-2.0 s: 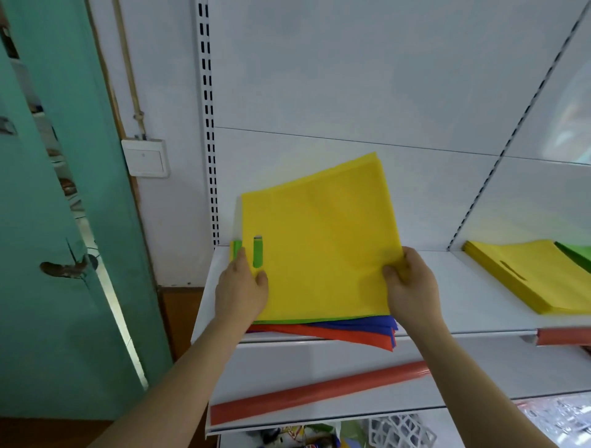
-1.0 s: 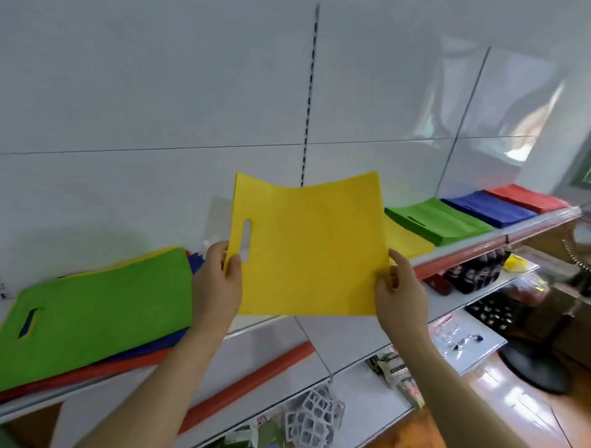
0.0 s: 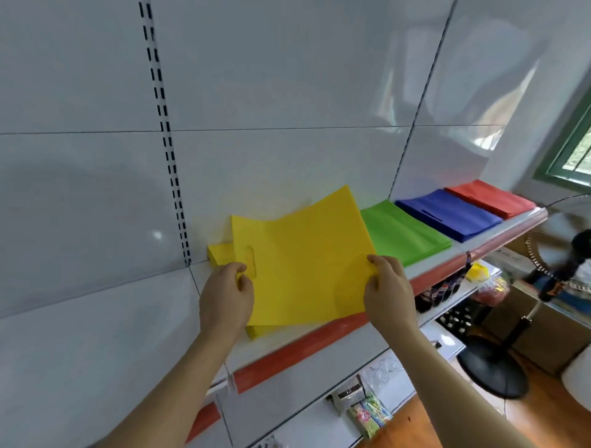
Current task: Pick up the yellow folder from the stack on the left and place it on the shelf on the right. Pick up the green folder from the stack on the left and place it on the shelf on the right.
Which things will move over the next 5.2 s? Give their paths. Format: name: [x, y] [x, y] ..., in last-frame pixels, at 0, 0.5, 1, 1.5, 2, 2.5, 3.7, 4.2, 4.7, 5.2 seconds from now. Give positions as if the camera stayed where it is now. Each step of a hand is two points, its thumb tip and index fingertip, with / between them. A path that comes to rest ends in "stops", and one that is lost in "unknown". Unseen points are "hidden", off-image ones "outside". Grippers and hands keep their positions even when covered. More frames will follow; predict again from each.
yellow bag-like folder with handle slot: [305, 265] [289, 271] [284, 271] [291, 262] stops
left hand: [242, 276]/[244, 266] [239, 283]/[238, 282] [263, 296]/[234, 292] [261, 287]/[225, 275] [143, 381]/[87, 372] outside outside outside outside outside
right hand: [378, 281]/[373, 259] [344, 259]/[340, 243] [331, 275]/[335, 262] [326, 273]/[325, 254] [244, 326]/[241, 292] outside/[3, 422] outside outside outside outside

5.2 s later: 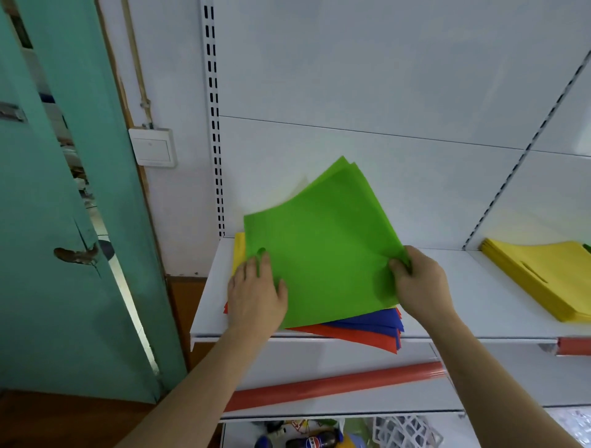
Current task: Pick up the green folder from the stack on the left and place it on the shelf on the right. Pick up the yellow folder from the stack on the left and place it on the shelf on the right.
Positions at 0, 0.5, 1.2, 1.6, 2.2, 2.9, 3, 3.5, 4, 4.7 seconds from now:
green bag-like folder with handle slot: [323, 251] [375, 249] [550, 278] outside outside outside outside outside outside outside
left hand: [283, 279]/[264, 253] [310, 261]/[304, 244] [473, 271]/[468, 272] outside outside outside outside outside outside outside
right hand: [398, 267]/[395, 271] [450, 296]/[450, 300] outside outside outside outside outside outside outside outside

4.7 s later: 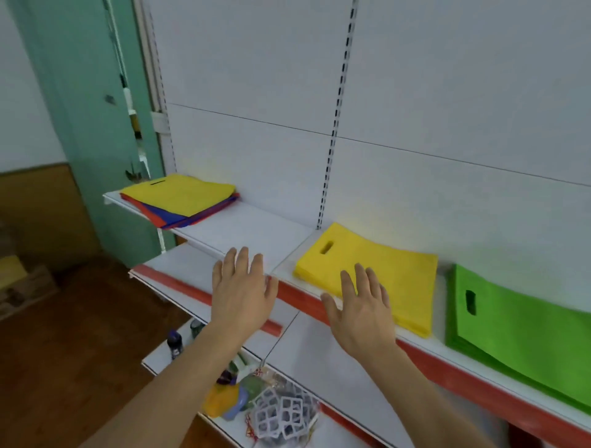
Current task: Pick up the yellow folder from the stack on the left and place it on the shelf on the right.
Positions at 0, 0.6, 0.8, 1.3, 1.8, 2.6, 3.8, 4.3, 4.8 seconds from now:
yellow bag-like folder with handle slot: [180, 193] [180, 193] [180, 193] [180, 193] [181, 199] [182, 204] [212, 168] [225, 187] [295, 263]
left hand: [273, 279]/[257, 256] [147, 243]/[135, 230] [138, 220]/[128, 209] [141, 205]/[138, 197] [155, 206]/[160, 198] [165, 208]/[174, 202] [162, 161]/[161, 165] [177, 166]/[171, 175] [243, 212]/[243, 221]
right hand: [327, 295]/[345, 275] [190, 239]/[210, 224] [173, 218]/[194, 209] [170, 207]/[191, 198] [176, 209]/[201, 207] [177, 212]/[195, 203] [188, 190]/[192, 198] [210, 201]/[216, 198] [282, 312]/[309, 284]

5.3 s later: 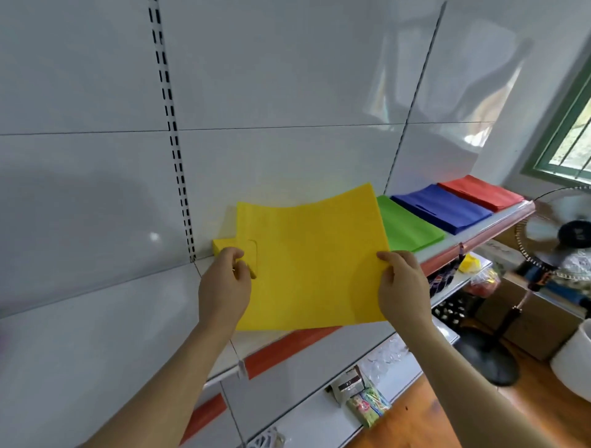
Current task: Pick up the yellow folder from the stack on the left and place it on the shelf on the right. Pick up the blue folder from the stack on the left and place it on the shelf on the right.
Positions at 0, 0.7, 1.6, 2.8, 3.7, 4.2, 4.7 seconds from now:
yellow bag-like folder with handle slot: [312, 263] [289, 263] stops
left hand: [239, 263]/[241, 255] [240, 270]/[233, 269] [249, 282]/[218, 270] outside outside outside outside
right hand: [393, 273]/[383, 257] [340, 253]/[334, 238] [318, 264]/[315, 248] outside outside outside outside

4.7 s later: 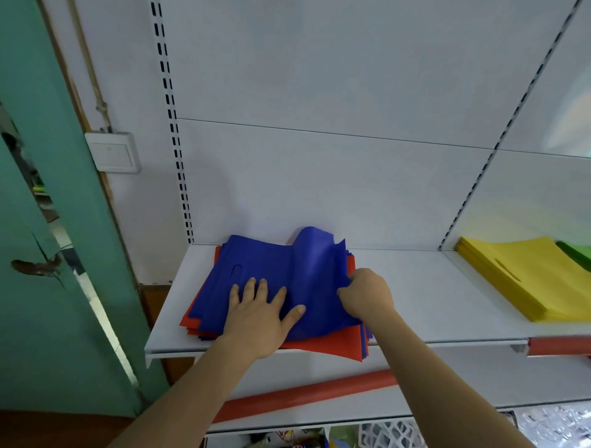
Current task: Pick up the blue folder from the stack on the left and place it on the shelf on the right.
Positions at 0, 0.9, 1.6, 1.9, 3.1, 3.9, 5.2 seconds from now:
blue bag-like folder with handle slot: [277, 282] [347, 235] [425, 255] [576, 301] outside outside outside
left hand: [300, 309]/[283, 285] [261, 225]/[261, 223] [329, 249]/[340, 250] [470, 277]/[480, 259] outside outside outside
right hand: [349, 296]/[350, 297] [422, 285]/[418, 276] [518, 308]/[529, 289] outside outside outside outside

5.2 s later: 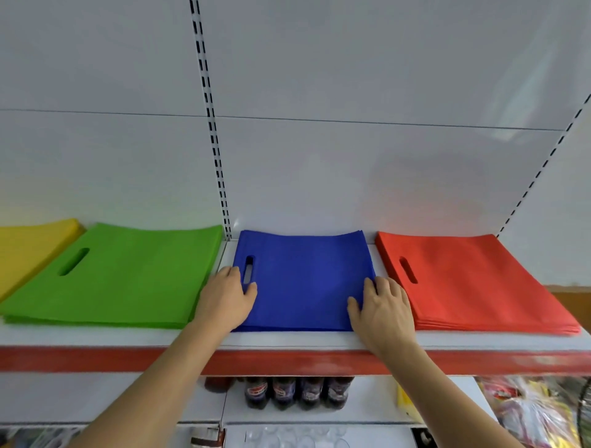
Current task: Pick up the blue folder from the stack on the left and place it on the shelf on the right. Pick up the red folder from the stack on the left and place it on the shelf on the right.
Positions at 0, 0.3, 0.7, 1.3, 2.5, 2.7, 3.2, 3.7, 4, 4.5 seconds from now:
left hand: [254, 282]/[236, 271] [247, 267]/[232, 247] [172, 291]/[157, 262] outside outside outside outside outside outside outside
right hand: [352, 298]/[367, 288] [344, 295]/[361, 274] [260, 304]/[279, 275] outside/[33, 307] outside outside outside outside outside outside

